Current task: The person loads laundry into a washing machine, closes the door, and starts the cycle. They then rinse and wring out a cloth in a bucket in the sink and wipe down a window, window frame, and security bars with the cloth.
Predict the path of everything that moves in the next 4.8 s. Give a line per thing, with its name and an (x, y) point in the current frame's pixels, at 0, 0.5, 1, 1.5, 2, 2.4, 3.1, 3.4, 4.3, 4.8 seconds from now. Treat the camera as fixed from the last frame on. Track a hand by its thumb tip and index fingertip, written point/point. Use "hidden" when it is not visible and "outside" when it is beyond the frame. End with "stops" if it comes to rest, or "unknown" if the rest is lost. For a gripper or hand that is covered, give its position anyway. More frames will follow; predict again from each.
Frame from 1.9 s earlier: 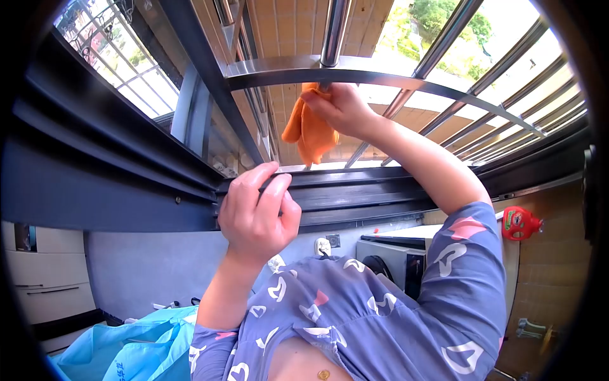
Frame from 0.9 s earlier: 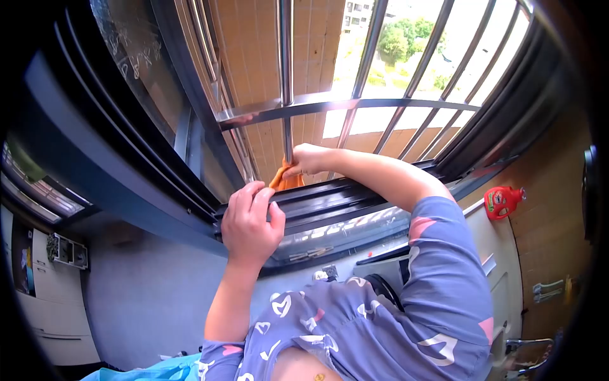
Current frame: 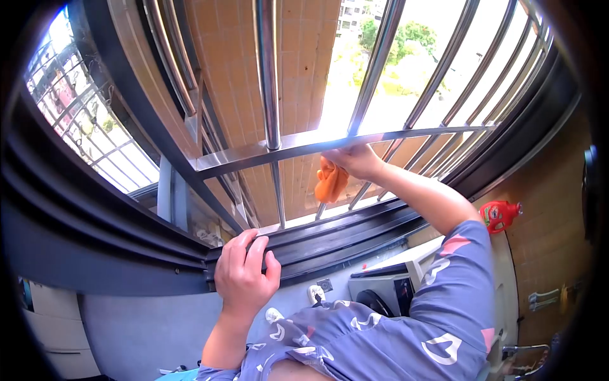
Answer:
orange cloth: (330, 180) (333, 197) (319, 198) (338, 159) (300, 222) (270, 167) (345, 152) (344, 157) (332, 193) (324, 215)
left hand: (266, 254)/(264, 240) (271, 264)/(268, 250) (326, 202)/(331, 189) (350, 155)/(355, 145) (327, 213)/(307, 178) (271, 159)/(265, 147) (337, 144)/(333, 135) (346, 171)/(353, 132) (336, 202)/(337, 188) (329, 216)/(331, 211)
right hand: (321, 153)/(322, 155) (335, 196)/(328, 189) (330, 260)/(323, 221) (408, 207)/(417, 191) (417, 205)/(416, 204) (415, 209)/(414, 209) (415, 208)/(416, 206) (416, 209)/(417, 209) (409, 208)/(411, 205) (408, 209)/(407, 208)

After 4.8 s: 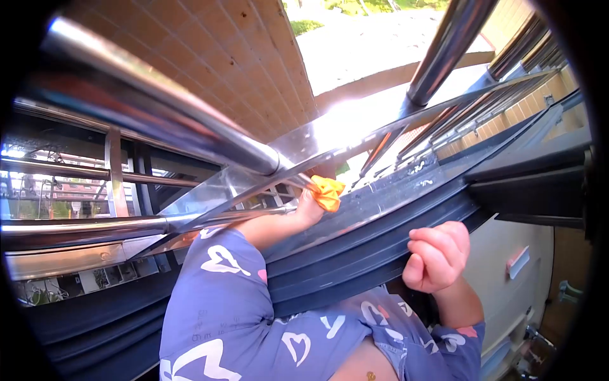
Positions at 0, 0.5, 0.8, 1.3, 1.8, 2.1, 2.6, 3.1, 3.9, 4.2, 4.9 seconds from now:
orange cloth: (326, 192) (327, 192) (322, 191) (425, 151) (379, 168) (365, 171) (389, 167) (377, 182) (466, 115) (424, 145) (387, 159)
left hand: (333, 194)/(334, 187) (329, 189)/(332, 188) (329, 186)/(334, 184) (438, 143)/(440, 128) (380, 152)/(380, 164) (365, 169)/(368, 167) (391, 149)/(391, 152) (392, 164)/(410, 130) (476, 116)/(474, 106) (431, 138)/(423, 144) (374, 171)/(381, 159)
right hand: (413, 251)/(414, 245) (419, 252)/(421, 245) (422, 252)/(426, 249) (421, 256)/(426, 257) (420, 252)/(423, 250) (423, 255)/(425, 249) (426, 256)/(427, 251) (426, 256)/(432, 257) (426, 259)/(428, 258) (422, 259)/(424, 254) (425, 260)/(427, 252)

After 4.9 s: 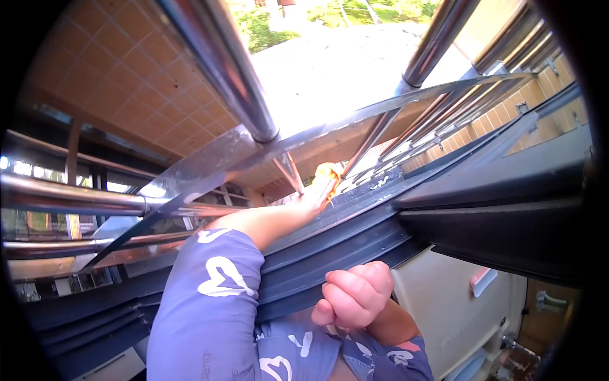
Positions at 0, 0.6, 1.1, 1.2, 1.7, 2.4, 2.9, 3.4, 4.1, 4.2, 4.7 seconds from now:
orange cloth: (329, 178) (285, 198) (286, 191) (286, 196) (264, 218) (244, 216) (237, 226) (220, 245) (174, 240) (164, 244) (125, 285)
left hand: (315, 191)/(323, 179) (290, 223)/(296, 203) (286, 215)/(290, 195) (282, 219)/(289, 200) (246, 243)/(259, 228) (244, 237)/(244, 224) (223, 248)/(229, 233) (216, 254)/(221, 235) (169, 256)/(166, 244) (158, 261)/(153, 245) (115, 299)/(109, 273)

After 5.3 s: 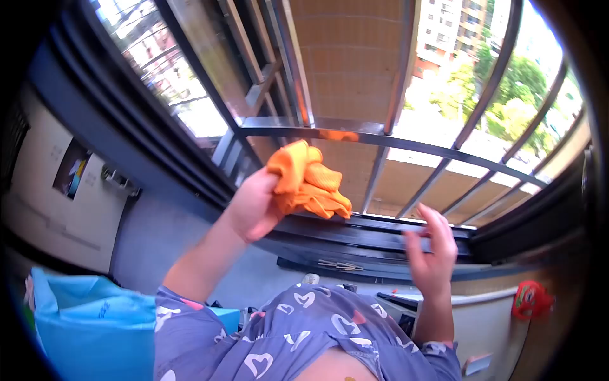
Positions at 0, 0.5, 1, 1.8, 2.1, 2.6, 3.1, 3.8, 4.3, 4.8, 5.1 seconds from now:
orange cloth: (307, 182) (358, 138) (246, 115) hidden (181, 25) (232, 113) outside outside outside (259, 96) (276, 97)
left hand: (288, 167)/(310, 157) (295, 219)/(305, 184) (266, 221)/(274, 204) (271, 237)/(282, 217) (271, 236)/(285, 215) (276, 239)/(284, 221) (281, 233)/(288, 221) (260, 230)/(266, 216) (256, 231)/(262, 214) (259, 230)/(267, 219) (259, 229)/(265, 214)
right hand: (409, 236)/(421, 216) (374, 151)/(363, 120) (254, 120)/(239, 93) unknown

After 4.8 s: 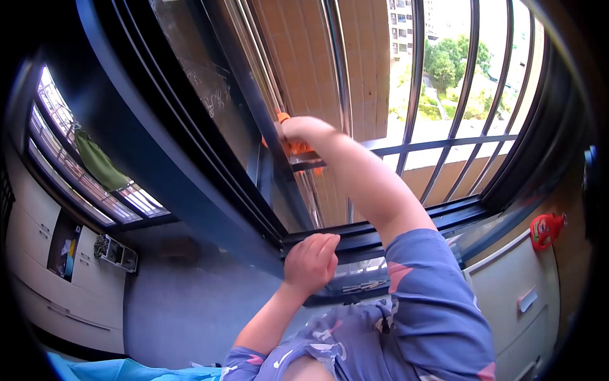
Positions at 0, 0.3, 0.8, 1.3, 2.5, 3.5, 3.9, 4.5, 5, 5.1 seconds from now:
orange cloth: (291, 135) (293, 137) (287, 130) (287, 120) (286, 96) (242, 1) (271, 79) (298, 118) (453, 255) (470, 306)
left hand: (331, 251)/(338, 238) (329, 251)/(334, 234) (330, 253)/(336, 241) (330, 259)/(332, 247) (238, 225)/(167, 204) (232, 235)/(177, 214) (229, 231)/(177, 209) (231, 242)/(184, 221) (301, 314)/(280, 278) (323, 310)/(320, 272)
right hand: (285, 152)/(284, 147) (282, 140)/(281, 137) (296, 135)/(296, 142) (268, 111)/(268, 114) (274, 83)/(274, 89) (238, 5)/(238, 7) (267, 77)/(270, 76) (285, 115)/(293, 102) (464, 235)/(438, 221) (493, 291)/(476, 274)

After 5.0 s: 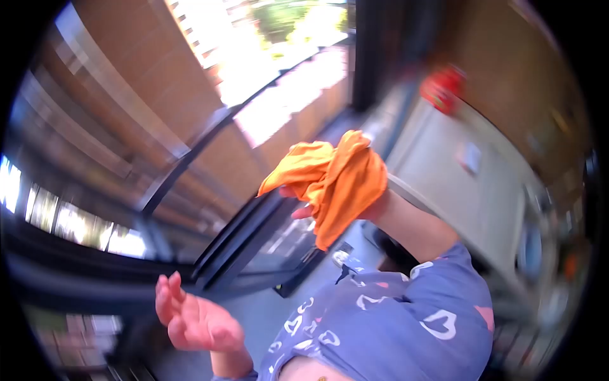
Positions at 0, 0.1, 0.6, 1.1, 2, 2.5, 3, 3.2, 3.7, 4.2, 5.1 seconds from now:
orange cloth: (333, 181) (402, 210) (493, 339) (528, 248) (506, 255) (543, 243) (529, 247) (524, 257) (505, 253) (521, 250) (509, 256)
left hand: (219, 334)/(168, 319) (239, 318)/(201, 290) (442, 277)/(450, 251) (510, 226)/(513, 216) (512, 221)/(513, 212) (540, 238)/(542, 245) (525, 244)/(527, 249) (530, 243)/(531, 248) (508, 242)/(504, 245) (518, 237)/(520, 241) (513, 240)/(506, 244)
right hand: (328, 155)/(293, 161) (416, 180)/(384, 177) (506, 340)/(506, 329) (529, 251)/(534, 246) (512, 258)/(510, 257) (548, 242)/(546, 240) (538, 242)/(534, 247) (526, 247)/(522, 252) (506, 256)/(506, 254) (526, 240)/(523, 241) (506, 253)/(505, 249)

